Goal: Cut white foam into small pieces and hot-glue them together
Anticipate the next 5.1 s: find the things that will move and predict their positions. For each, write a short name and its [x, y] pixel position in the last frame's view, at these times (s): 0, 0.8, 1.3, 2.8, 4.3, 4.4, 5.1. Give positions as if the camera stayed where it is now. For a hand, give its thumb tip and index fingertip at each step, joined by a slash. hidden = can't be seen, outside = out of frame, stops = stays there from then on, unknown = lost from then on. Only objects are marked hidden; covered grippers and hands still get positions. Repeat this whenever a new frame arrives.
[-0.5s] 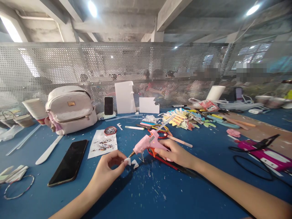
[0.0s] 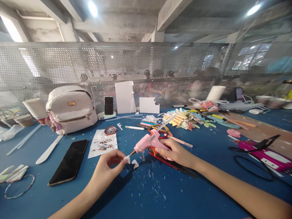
pink hot glue gun: [151, 142] [151, 142] [151, 142] [156, 134] [204, 136] stops
small white foam piece: [127, 160] [127, 160] [127, 160] [127, 159] [120, 164] [120, 163] [120, 166]
red and black utility knife: [165, 162] [165, 162] [165, 162] [165, 162] [165, 162] [165, 162] [159, 158]
left hand: [128, 158]/[126, 162] [129, 158]/[126, 163] [129, 158]/[126, 162] [128, 156]/[126, 162] [119, 162]/[115, 167] [118, 161]/[115, 163] [124, 168]/[120, 164]
right hand: [154, 148]/[161, 154] [154, 149]/[159, 154] [154, 148]/[160, 154] [159, 141]/[166, 148] [220, 153]/[214, 148] [212, 153]/[207, 148] [159, 158]/[156, 149]

